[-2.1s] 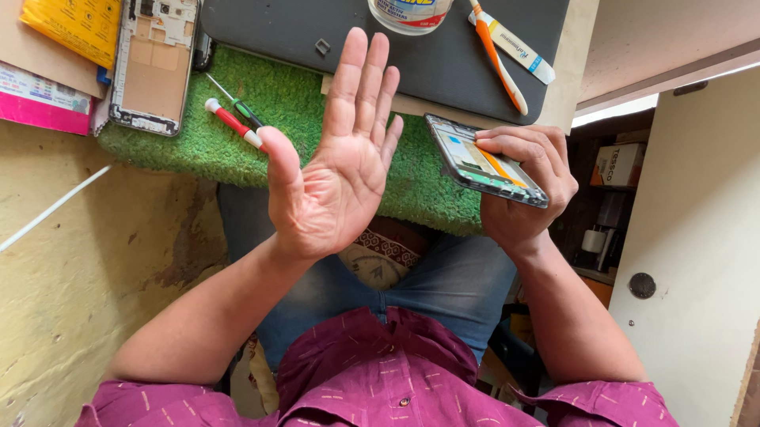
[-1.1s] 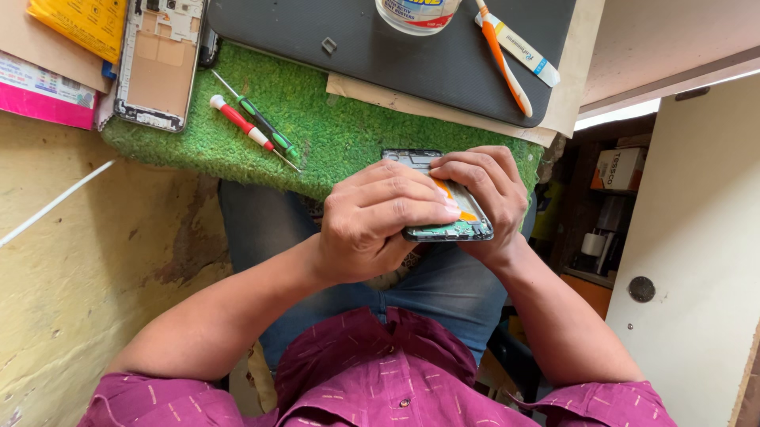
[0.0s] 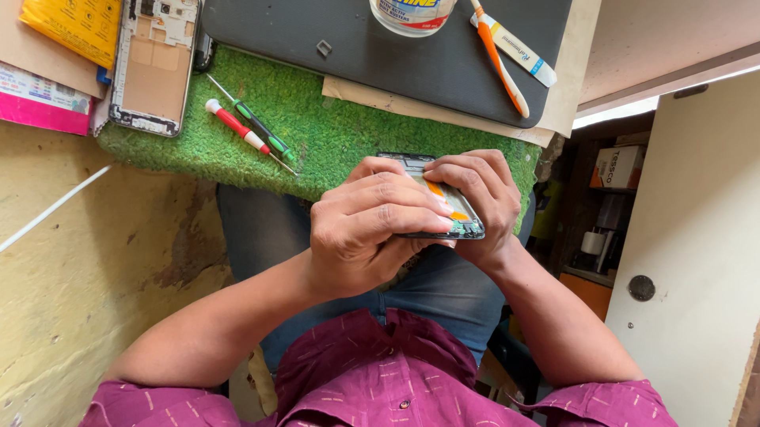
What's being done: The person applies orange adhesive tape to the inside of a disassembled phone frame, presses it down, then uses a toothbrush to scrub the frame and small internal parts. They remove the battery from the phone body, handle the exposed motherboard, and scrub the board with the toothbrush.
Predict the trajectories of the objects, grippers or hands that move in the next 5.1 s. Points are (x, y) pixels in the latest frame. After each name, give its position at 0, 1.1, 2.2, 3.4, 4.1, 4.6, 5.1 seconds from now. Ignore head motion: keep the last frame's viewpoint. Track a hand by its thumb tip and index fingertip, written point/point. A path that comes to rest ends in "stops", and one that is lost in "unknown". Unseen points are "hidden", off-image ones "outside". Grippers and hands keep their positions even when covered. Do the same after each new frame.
phone frame with orange strip: (432, 197) (433, 203) (434, 206) (433, 205) (429, 199) (427, 200) (435, 218)
left hand: (445, 237)/(441, 223) (444, 241)/(437, 235) (447, 245)/(441, 237) (446, 240)/(441, 235) (445, 235)/(440, 229) (443, 232)/(439, 226) (447, 255)/(443, 247)
right hand: (418, 199)/(435, 170) (417, 199)/(429, 172) (415, 215)/(430, 178) (431, 223)/(456, 212) (441, 217)/(459, 213) (436, 218)/(456, 210) (417, 226)/(440, 205)

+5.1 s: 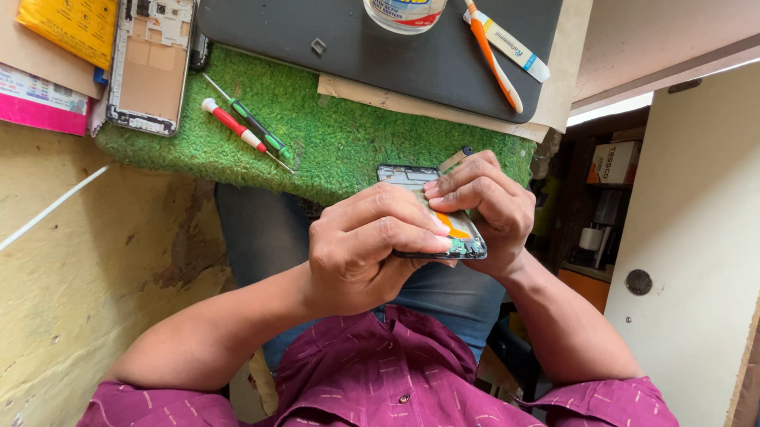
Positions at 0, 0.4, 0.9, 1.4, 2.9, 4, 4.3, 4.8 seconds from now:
phone frame with orange strip: (432, 213) (436, 219) (445, 209) (442, 205) (372, 171) (370, 219) stops
small metal blade with blue grip: (455, 159) (455, 159) (455, 159) (455, 159) (455, 159) (426, 172) stops
left hand: (444, 250)/(440, 242) (440, 258)/(436, 253) (428, 336)/(431, 229) (448, 222)/(444, 165) (384, 171)/(377, 128) (383, 222)/(409, 135) stops
right hand: (414, 223)/(437, 201) (420, 203)/(436, 191) (457, 186)/(466, 192) (441, 198)/(452, 202) (499, 124)/(505, 119) (432, 195)/(430, 184) (428, 201)/(425, 187) (427, 205)/(425, 189)

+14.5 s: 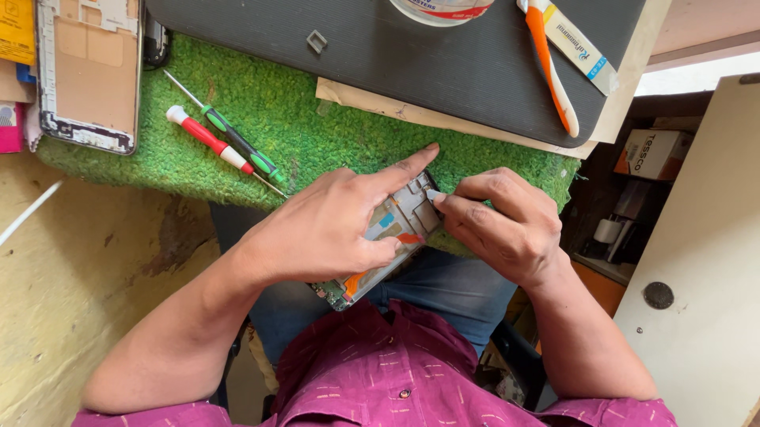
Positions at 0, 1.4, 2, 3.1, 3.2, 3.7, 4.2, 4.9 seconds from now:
phone frame with orange strip: (376, 236) (377, 236) (378, 236) (378, 209) stops
small metal blade with blue grip: (438, 196) (441, 197) (462, 198) (476, 181) (482, 177) (471, 177) stops
left hand: (395, 248)/(431, 140) (396, 247)/(433, 139) (393, 248)/(433, 139) (387, 225)/(392, 166) (386, 224)/(403, 161) (385, 226)/(409, 169) stops
right hand: (443, 212)/(442, 196) (446, 201)/(451, 200) (459, 195)/(456, 183) (458, 184)/(470, 174) (466, 182)/(469, 168) (459, 186)/(464, 175) stops

